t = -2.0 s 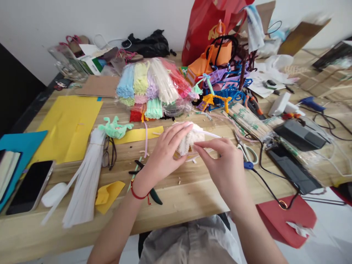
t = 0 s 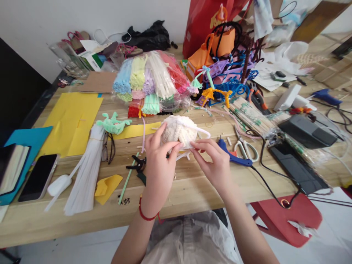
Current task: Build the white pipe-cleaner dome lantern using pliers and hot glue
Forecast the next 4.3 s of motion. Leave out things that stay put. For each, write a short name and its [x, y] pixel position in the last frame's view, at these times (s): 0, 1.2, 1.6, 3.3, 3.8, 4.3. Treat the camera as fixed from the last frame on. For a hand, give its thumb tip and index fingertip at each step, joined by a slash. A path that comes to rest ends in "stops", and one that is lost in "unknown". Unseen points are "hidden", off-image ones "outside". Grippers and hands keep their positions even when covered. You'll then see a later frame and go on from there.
left hand: [178, 144]/[181, 146] [179, 148]/[183, 148] [180, 145]/[181, 148] [51, 175]/outside [54, 177]/outside [28, 177]/[5, 173]
right hand: [195, 150]/[189, 146] [194, 150]/[190, 147] [193, 151]/[190, 148] [183, 188]/[178, 180] [179, 185]/[175, 178] [180, 183]/[173, 182]

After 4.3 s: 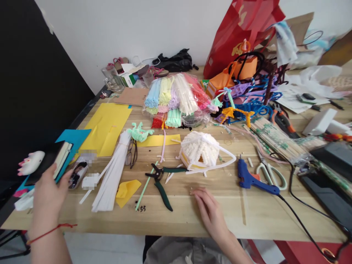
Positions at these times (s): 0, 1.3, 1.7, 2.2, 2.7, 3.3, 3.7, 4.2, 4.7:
left hand: [73, 169]/[58, 163] [179, 193]/[182, 191] [178, 199]/[183, 197] [177, 194]/[180, 195] [178, 186]/[183, 179] [161, 178]/[163, 195] [158, 178]/[166, 175] [162, 177]/[156, 166] [147, 181]/[133, 173]
right hand: [198, 198]/[191, 196] [185, 199]/[182, 200] [184, 211]/[176, 202] [184, 217]/[174, 199] [191, 195]/[183, 181] [186, 200]/[198, 195] [188, 199]/[204, 199] [193, 198]/[207, 200] [197, 195]/[208, 198]

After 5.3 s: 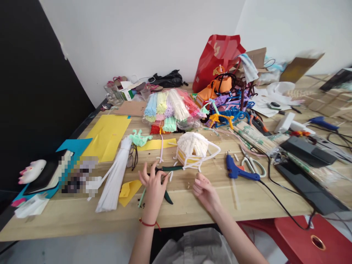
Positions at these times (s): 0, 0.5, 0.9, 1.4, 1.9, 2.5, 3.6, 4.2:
white pipe-cleaner dome lantern: [192, 150] [192, 150] [192, 150] [189, 148] [190, 151] [196, 156] [198, 156] [204, 152]
short wooden stick: [168, 176] [186, 180] [193, 175] [187, 168] [188, 162] [194, 174] hidden [192, 157]
left hand: [166, 175]/[165, 178] [180, 181]/[183, 183] [190, 179]/[192, 180] [190, 170]/[189, 172] [188, 167]/[188, 167] [189, 178]/[194, 174] [166, 157]/[161, 150] [199, 161]/[193, 161]
right hand: [195, 181]/[204, 186] [187, 187]/[188, 179] [195, 179]/[197, 172] [192, 146]/[189, 133] [194, 142]/[191, 137] [215, 136]/[207, 135] [218, 144]/[219, 143] [210, 155]/[222, 146]

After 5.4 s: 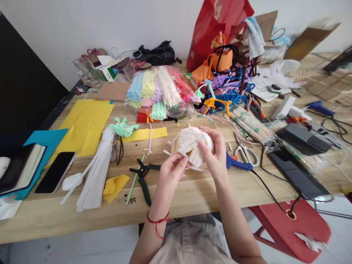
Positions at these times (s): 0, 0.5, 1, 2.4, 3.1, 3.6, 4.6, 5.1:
short wooden stick: [186, 156] [180, 162] [188, 153] hidden hidden hidden hidden hidden
short wooden stick: [167, 143] [167, 143] [167, 143] [167, 145] [185, 154] [186, 155] [179, 158] [109, 178]
left hand: [191, 156]/[188, 163] [178, 160]/[178, 164] [186, 162]/[192, 158] [165, 144]/[167, 146] [185, 155]/[183, 159] [187, 157]/[185, 159] [178, 161]/[177, 162] [108, 183]/[108, 184]
right hand: [199, 143]/[204, 133] [199, 142]/[201, 131] [196, 142]/[198, 130] [203, 142]/[205, 133] [199, 142]/[203, 134] [193, 148]/[202, 134] [206, 152]/[221, 134] [140, 197]/[153, 165]

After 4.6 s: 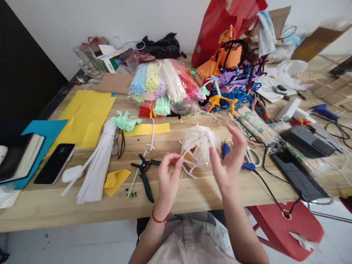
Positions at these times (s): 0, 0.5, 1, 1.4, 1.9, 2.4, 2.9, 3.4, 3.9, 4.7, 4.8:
dark green-handled pliers: [146, 169] [146, 169] [153, 171] [156, 171] [157, 171] [160, 184] [160, 179] [159, 168] [155, 176] stops
short wooden stick: [184, 155] [111, 172] [127, 173] [140, 166] [142, 167] [151, 165] [149, 166] [145, 155] [117, 163] [147, 155] [146, 156]
left hand: [182, 158]/[181, 159] [109, 177]/[109, 178] [129, 167]/[129, 166] [142, 167]/[142, 165] [144, 170]/[145, 168] [146, 172]/[145, 158] [147, 165]/[156, 158] [146, 158]/[146, 158] [123, 160]/[124, 172] [145, 156]/[144, 154] [148, 155]/[150, 154]
right hand: [212, 150]/[231, 132] [140, 192]/[154, 161] [160, 186]/[158, 167] [163, 187]/[160, 166] [163, 190]/[159, 169] [163, 201]/[160, 190] [162, 195]/[157, 188] [161, 181]/[154, 178] [152, 190]/[158, 165] [218, 176]/[211, 172] [215, 176]/[210, 175]

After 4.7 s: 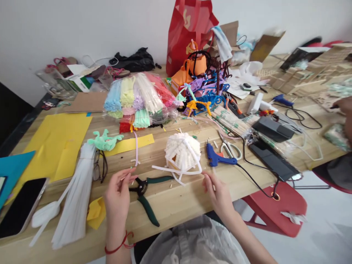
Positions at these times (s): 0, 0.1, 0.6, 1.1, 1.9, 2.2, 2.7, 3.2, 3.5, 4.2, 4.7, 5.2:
short wooden stick: [132, 172] [131, 174] [150, 184] [118, 174] hidden hidden [141, 116] [144, 126] [153, 127] hidden hidden hidden
long wooden chopstick: hidden hidden hidden hidden hidden hidden hidden [182, 105] [200, 84] [178, 107] [186, 119] [170, 137]
left hand: [130, 174]/[129, 172] [133, 173]/[135, 171] [155, 185]/[157, 181] [118, 179]/[110, 180] [154, 110]/[154, 111] [146, 110]/[146, 109] [139, 126]/[145, 115] [140, 126]/[140, 122] [143, 129]/[148, 130] [160, 130]/[161, 134] [137, 125]/[143, 118] [125, 119]/[133, 113]
right hand: [205, 179]/[200, 175] [203, 179]/[199, 178] [181, 188]/[179, 191] [181, 195]/[175, 190] [189, 113]/[183, 107] [157, 114]/[146, 104] [178, 132]/[179, 130] [178, 105]/[178, 105] [192, 91]/[193, 92] [178, 100]/[179, 101] [191, 98]/[187, 103] [170, 112]/[170, 119]

